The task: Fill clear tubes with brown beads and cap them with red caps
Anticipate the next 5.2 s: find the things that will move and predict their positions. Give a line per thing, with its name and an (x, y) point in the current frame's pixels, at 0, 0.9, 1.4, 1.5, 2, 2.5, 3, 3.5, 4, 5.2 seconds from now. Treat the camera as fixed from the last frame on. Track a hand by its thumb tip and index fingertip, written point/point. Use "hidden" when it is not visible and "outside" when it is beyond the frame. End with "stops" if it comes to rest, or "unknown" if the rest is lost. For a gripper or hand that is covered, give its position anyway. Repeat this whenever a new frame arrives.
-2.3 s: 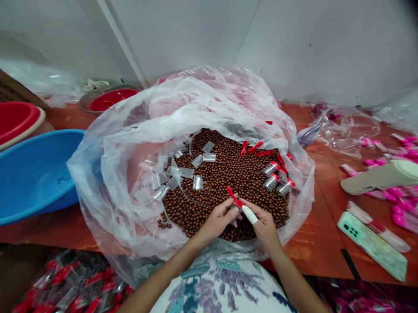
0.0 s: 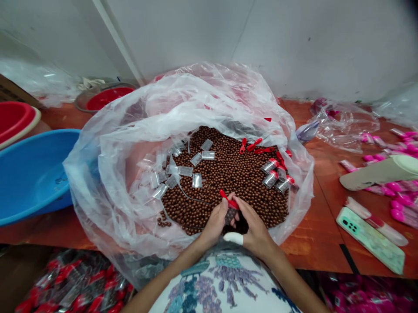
clear plastic tube: (231, 214) (232, 217) (231, 218) (226, 211) (223, 206) (226, 208) (225, 216) (226, 220) hidden hidden
red cap: (231, 203) (232, 206) (231, 205) (228, 199) (226, 195) (228, 196) (226, 204) (227, 209) hidden hidden
clear plastic tube: (197, 181) (197, 181) (197, 181) (197, 181) (197, 181) (197, 181) (197, 181) (197, 181) (194, 181) (229, 185)
red cap: (254, 144) (254, 144) (254, 144) (254, 144) (254, 144) (254, 144) (254, 144) (254, 144) (254, 144) (250, 189)
left hand: (226, 199)/(235, 194) (227, 201)/(235, 195) (228, 201)/(235, 194) (221, 196)/(231, 191) (219, 193)/(228, 192) (222, 193)/(231, 191) (225, 197)/(236, 197) (225, 200)/(235, 198) (188, 190)/(202, 181) (232, 188)/(234, 183)
right hand: (233, 227)/(236, 200) (229, 229)/(235, 202) (233, 224)/(235, 201) (239, 218)/(238, 197) (249, 201)/(242, 193) (233, 216)/(233, 195) (231, 222)/(237, 196) (231, 226)/(229, 203) (263, 181)/(270, 165) (256, 194)/(252, 185)

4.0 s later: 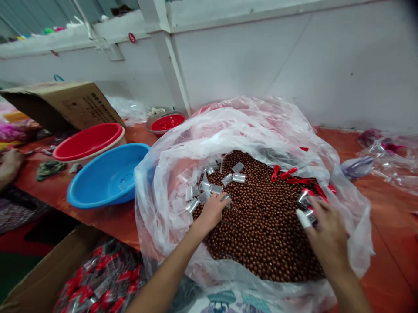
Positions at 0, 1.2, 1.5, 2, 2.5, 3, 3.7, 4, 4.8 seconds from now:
clear plastic tube: (225, 199) (260, 210) (269, 210) (273, 213) (272, 221) (267, 223) (262, 230) (257, 225) (260, 230)
red cap: (288, 173) (287, 219) (299, 229) (301, 235) (291, 216) (274, 214) (266, 218) (262, 214) (264, 218)
left hand: (219, 206)/(232, 200) (264, 214)/(266, 208) (271, 216)/(273, 209) (274, 217)/(275, 210) (272, 228)/(274, 216) (274, 231)/(274, 220) (256, 208)/(273, 219) (247, 203)/(269, 210) (255, 208)/(272, 211)
right hand: (302, 213)/(310, 197) (293, 227)/(288, 216) (306, 238)/(300, 225) (301, 242)/(299, 230) (296, 226)/(293, 211) (278, 231)/(276, 213) (268, 242)/(271, 215) (294, 236)/(279, 221) (265, 241)/(268, 217)

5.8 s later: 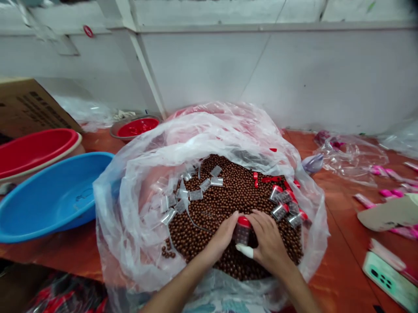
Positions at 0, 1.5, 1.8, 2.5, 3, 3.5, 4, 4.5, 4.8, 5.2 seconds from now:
clear plastic tube: (217, 182) (237, 207) (244, 207) (245, 220) (250, 226) (243, 226) (245, 229) (239, 236) (237, 238) (235, 239)
red cap: (255, 178) (271, 211) (272, 217) (253, 216) (265, 217) (261, 216) (249, 219) (243, 225) (240, 225) (238, 226)
left hand: (235, 212)/(244, 214) (241, 213)/(242, 200) (247, 214)/(248, 203) (251, 230)/(253, 216) (249, 228)/(254, 216) (241, 227)/(246, 216) (244, 232)/(250, 220) (237, 213)/(252, 225) (238, 217)/(248, 218) (233, 214)/(247, 215)
right hand: (245, 239)/(248, 215) (270, 218)/(272, 204) (273, 224)/(271, 214) (259, 224)/(253, 212) (271, 220)/(266, 209) (263, 222)/(259, 211) (256, 230)/(248, 215) (241, 245)/(243, 221) (241, 250)/(246, 219) (255, 233)/(254, 218)

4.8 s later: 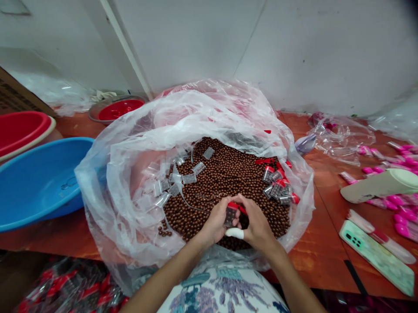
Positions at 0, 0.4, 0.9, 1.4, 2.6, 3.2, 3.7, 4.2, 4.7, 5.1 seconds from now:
clear plastic tube: (230, 217) (228, 218) (233, 220) (236, 219) (253, 207) stops
red cap: (233, 205) (231, 206) (236, 207) (236, 208) (254, 199) stops
clear plastic tube: (208, 153) (208, 153) (208, 153) (208, 153) (210, 165) (222, 199) (236, 208) (240, 210) (238, 209) (241, 216)
red cap: (263, 161) (263, 161) (263, 161) (263, 161) (261, 176) (249, 224) (249, 228) (256, 222) (253, 223) (248, 210)
left hand: (230, 197)/(241, 199) (226, 195)/(240, 195) (232, 197)/(243, 213) (233, 198)/(242, 199) (211, 170)/(215, 158) (223, 200)/(220, 196) (236, 209)/(237, 204) (238, 209)/(237, 204) (235, 217)/(238, 210) (241, 225)/(239, 214)
right hand: (234, 227)/(238, 199) (247, 211)/(247, 198) (232, 229)/(236, 202) (237, 225)/(239, 201) (262, 174)/(268, 159) (255, 226)/(259, 224) (262, 235)/(249, 222) (266, 222)/(261, 210) (261, 224)/(253, 215) (256, 216)/(251, 207)

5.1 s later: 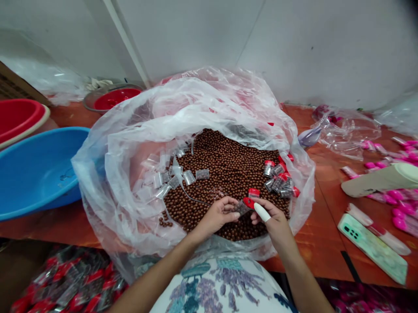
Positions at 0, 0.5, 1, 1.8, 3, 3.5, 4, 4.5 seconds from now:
clear plastic tube: (241, 208) (240, 208) (236, 214) (233, 219) (240, 208) stops
red cap: (249, 203) (247, 204) (241, 204) (237, 207) (237, 197) stops
clear plastic tube: (202, 174) (202, 174) (202, 174) (202, 174) (202, 174) (204, 173) (219, 181) (235, 179)
red cap: (291, 157) (291, 157) (291, 157) (291, 157) (293, 154) (277, 173) (256, 198) (251, 206)
left hand: (242, 217)/(239, 206) (241, 217)/(239, 209) (235, 198)/(244, 209) (228, 196)/(245, 202) (223, 191)/(226, 187) (206, 177)/(207, 168) (222, 183)/(223, 176) (239, 183)/(240, 176)
right hand: (257, 208)/(252, 199) (259, 213)/(247, 200) (238, 222)/(241, 202) (239, 225)/(240, 201) (289, 167)/(279, 155) (279, 157)/(277, 151) (264, 196)/(263, 189) (264, 218)/(253, 204)

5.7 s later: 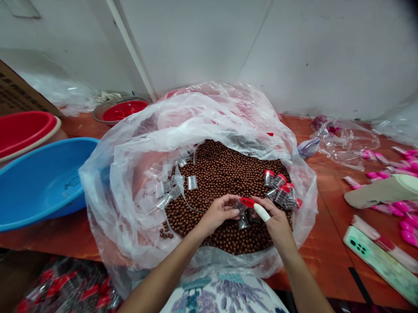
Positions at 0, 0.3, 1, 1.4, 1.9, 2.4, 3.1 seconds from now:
clear plastic tube: (236, 205) (237, 208) (240, 211) (239, 216) (235, 223) (237, 226) (235, 231)
red cap: (248, 203) (244, 202) (244, 202) (241, 205) (238, 210) (241, 214) (237, 219)
left hand: (240, 213)/(241, 200) (239, 213)/(240, 200) (242, 215)/(241, 203) (237, 205)/(240, 206) (233, 203)/(241, 203) (230, 202)/(245, 205) (235, 209)/(243, 209)
right hand: (257, 206)/(252, 197) (256, 211)/(249, 203) (241, 221)/(247, 197) (240, 224)/(240, 204) (239, 231)/(242, 206) (237, 230)/(242, 204) (238, 237)/(238, 212)

